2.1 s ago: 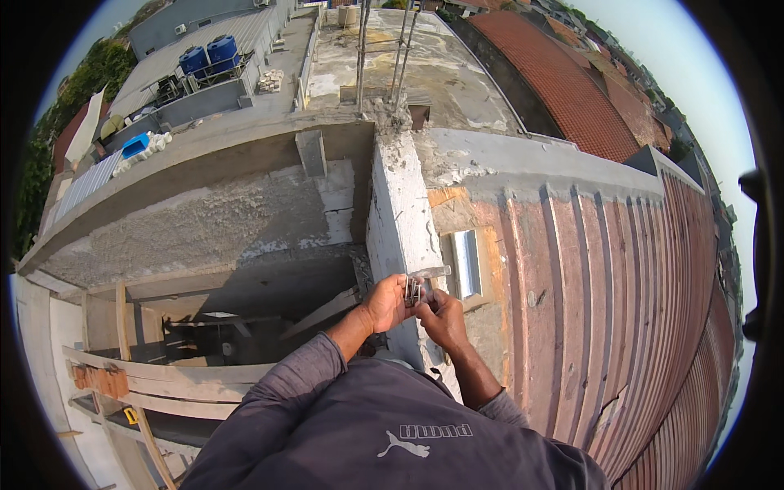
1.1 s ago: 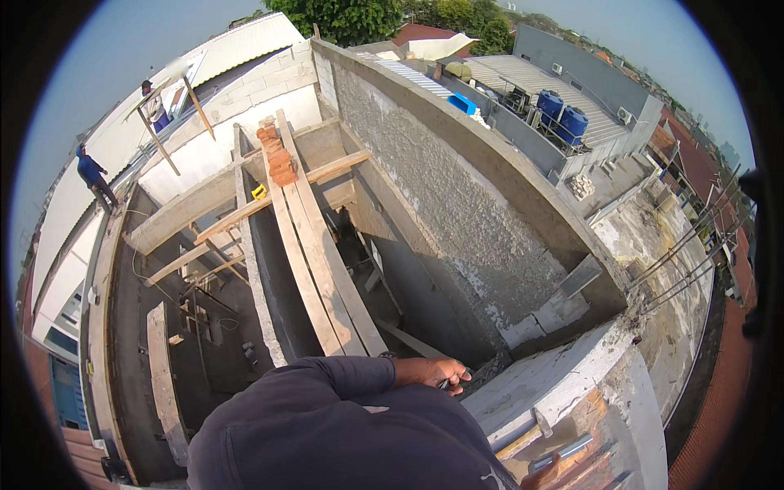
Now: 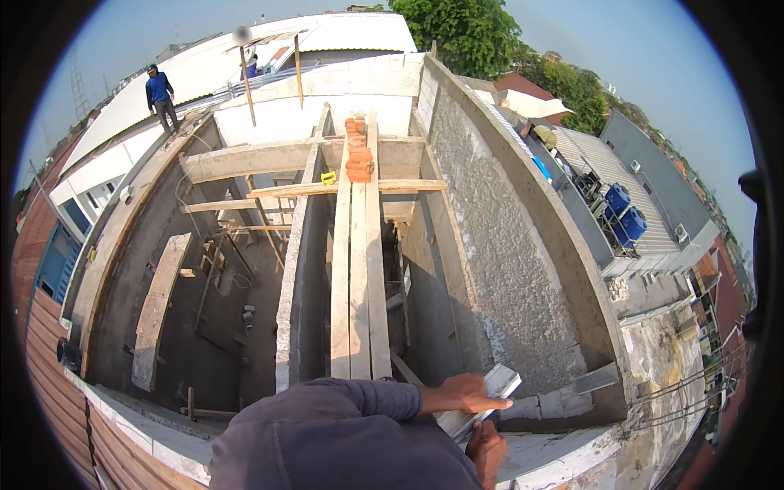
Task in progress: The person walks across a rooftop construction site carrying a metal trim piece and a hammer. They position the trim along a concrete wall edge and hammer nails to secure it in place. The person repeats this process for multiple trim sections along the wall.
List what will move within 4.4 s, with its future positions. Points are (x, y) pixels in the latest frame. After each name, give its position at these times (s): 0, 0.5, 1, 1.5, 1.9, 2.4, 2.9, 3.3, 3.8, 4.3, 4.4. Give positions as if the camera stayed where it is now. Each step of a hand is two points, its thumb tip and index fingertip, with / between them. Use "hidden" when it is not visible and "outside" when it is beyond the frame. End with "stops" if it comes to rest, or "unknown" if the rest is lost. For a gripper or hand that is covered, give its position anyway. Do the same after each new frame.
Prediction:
silver metal trim piece: (480, 401) (476, 393) (474, 391) (449, 387) (454, 392) (465, 350) (401, 272) (369, 231) (391, 181) (428, 168) (429, 164)
wooden-handled hammer: outside outside outside outside outside (500, 481) (455, 367) (440, 292) (407, 207) (438, 200) (439, 194)
left hand: (509, 406)/(475, 397) (497, 408)/(464, 387) (493, 404)/(464, 382) (453, 367)/(452, 384) (449, 378)/(450, 392) (455, 345)/(457, 343) (393, 269)/(395, 277) (362, 231)/(366, 236) (382, 192)/(381, 201) (367, 191)/(372, 196) (374, 184)/(378, 188)
right hand: (475, 425)/(478, 435) (467, 423)/(461, 436) (460, 418)/(462, 425) outside outside (496, 471)/(497, 473) (446, 366)/(449, 374) (429, 293)/(435, 300) (392, 211)/(395, 214) (426, 199)/(429, 203) (426, 194)/(429, 198)

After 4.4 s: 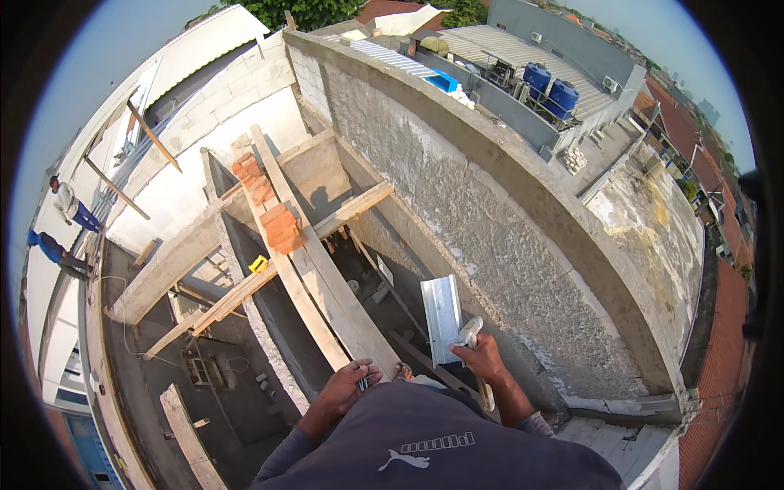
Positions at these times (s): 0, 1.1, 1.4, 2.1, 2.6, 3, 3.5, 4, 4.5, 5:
silver metal trim piece: (442, 318) (446, 319) (449, 333) (520, 247) (551, 210) (545, 211) (546, 209) (548, 210) (545, 216) (544, 217)
wooden-handled hammer: (473, 344) (434, 351) (426, 361) (510, 279) (542, 234) (544, 227) (541, 227) (540, 228) (540, 246) (542, 251)
bunch of nails: (364, 382) (389, 276) (407, 260) (443, 229) (463, 211) hidden hidden hidden hidden hidden
left hand: (365, 368)/(371, 362) (397, 287)/(398, 286) (404, 285)/(404, 290) (391, 293)/(390, 296) (476, 217)/(476, 213) (544, 207)/(544, 202) (554, 204)/(554, 198) stops
right hand: (452, 350)/(456, 347) (419, 344)/(432, 346) (418, 350)/(425, 357) (504, 273)/(511, 276) (538, 229)/(546, 232) (543, 226)/(549, 227) (539, 224)/(543, 229) (541, 227)/(542, 230) (536, 244)/(542, 248) (528, 258)/(529, 260)

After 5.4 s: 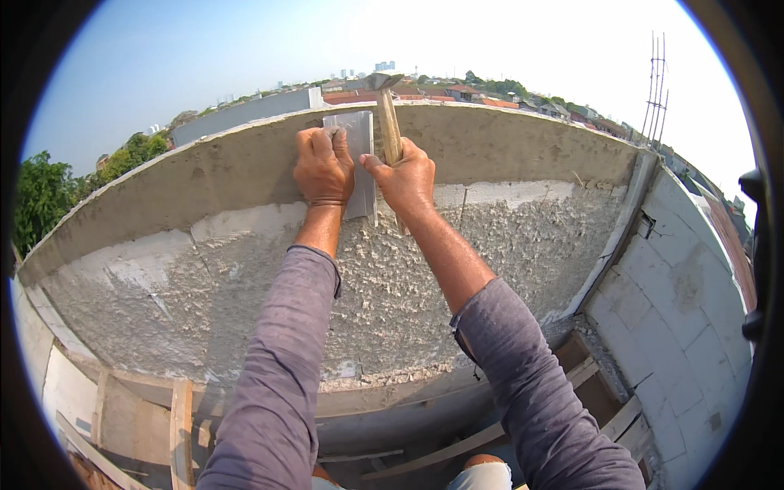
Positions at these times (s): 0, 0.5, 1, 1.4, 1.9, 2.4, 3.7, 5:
wooden-handled hammer: (388, 119) (379, 117) (377, 119) (376, 114) (376, 117) (376, 116) (374, 117) (388, 146)
left hand: (345, 128)/(334, 130) (290, 81)/(285, 88) (296, 102)/(290, 108) (273, 113)/(273, 109) (272, 117)/(269, 116) (270, 121)/(272, 115) (358, 130)/(342, 130) (357, 136)/(349, 132)
right hand: (370, 160)/(387, 162) (365, 157)/(380, 157) (365, 158)/(381, 158) (362, 158)/(379, 157) (363, 157)/(379, 155) (362, 158)/(378, 156) (358, 158)/(378, 155) (378, 182)/(394, 182)

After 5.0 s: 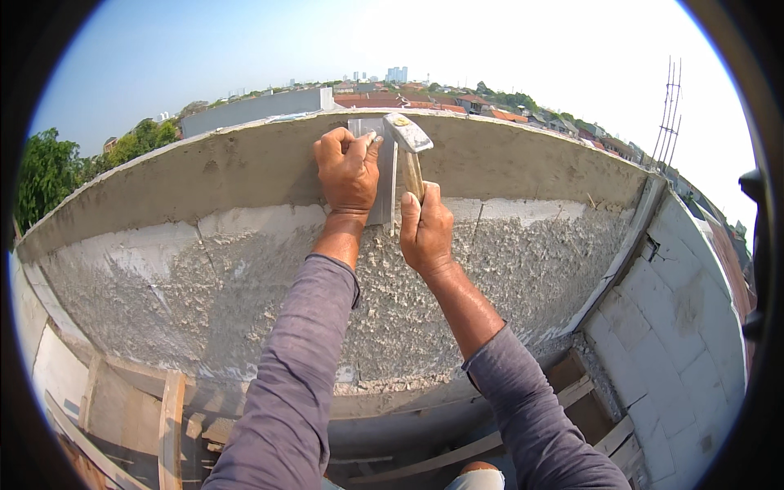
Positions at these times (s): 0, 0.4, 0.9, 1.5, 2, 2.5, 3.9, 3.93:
wooden-handled hammer: (410, 156) (437, 195) (412, 175) (419, 157) (404, 171) (407, 164) (407, 176) (419, 191)
left hand: (379, 142)/(372, 137) (370, 145)/(368, 142) (373, 142)/(369, 136) (371, 138)/(359, 132) (368, 141)/(362, 135) (371, 141)/(366, 137) (344, 138)/(342, 123) (344, 139)/(343, 124)
right hand: (398, 192)/(414, 192) (399, 207)/(417, 205) (401, 208)/(417, 210) (379, 188)/(393, 189) (392, 209)/(407, 206) (392, 208)/(411, 200) (398, 215)/(420, 206) (397, 222)/(421, 213)

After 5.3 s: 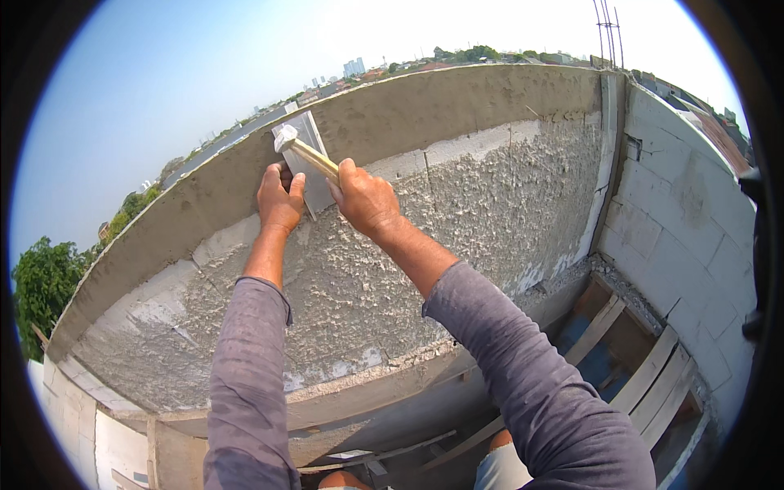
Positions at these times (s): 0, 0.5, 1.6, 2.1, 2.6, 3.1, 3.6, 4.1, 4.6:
wooden-handled hammer: (306, 152) (311, 159) (342, 179) (453, 409) (453, 410) (443, 412) (441, 385) (357, 193) (341, 185)
left hand: (301, 177)/(289, 169) (302, 177)/(288, 171) (303, 180)/(290, 168) (233, 147)/(236, 140) (230, 135)/(228, 135) (286, 162)/(284, 162) (318, 171)/(311, 167) stops
right hand: (338, 193)/(350, 179) (337, 190)/(349, 179) (363, 219)/(379, 215) (448, 432)/(456, 441) (449, 433)/(458, 441) (440, 434)/(449, 443) (439, 407)/(447, 413) (369, 238)/(384, 232) (358, 221)/(368, 215)

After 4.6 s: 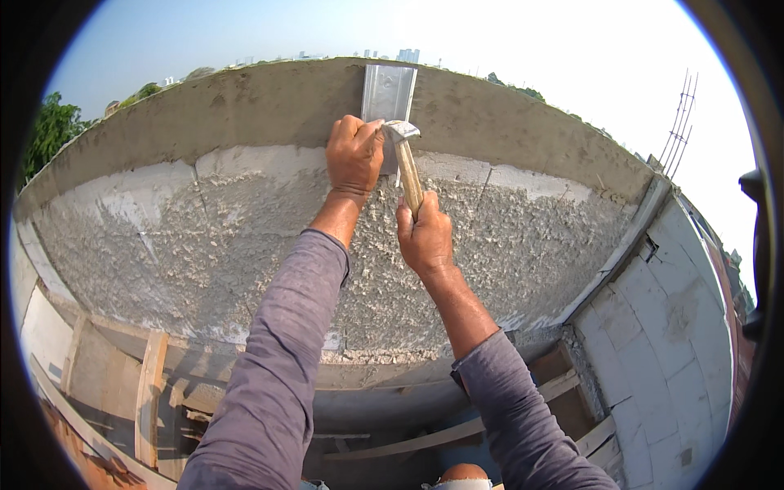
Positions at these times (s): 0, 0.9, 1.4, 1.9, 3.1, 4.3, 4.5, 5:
wooden-handled hammer: (405, 159) (431, 178) (407, 158) (422, 164) (399, 200) (378, 164) (419, 193) (390, 174)
left hand: (388, 131)/(381, 124) (374, 138)/(358, 121) (363, 162)/(352, 137) (360, 163)/(352, 138) (354, 91)/(316, 54) stops
right hand: (406, 205)/(418, 203) (409, 214)/(426, 218) (400, 198)/(418, 196) (401, 206)/(423, 206) (378, 207)/(394, 207) (368, 205)/(382, 205) (369, 211)/(386, 207) (364, 205)/(381, 203)

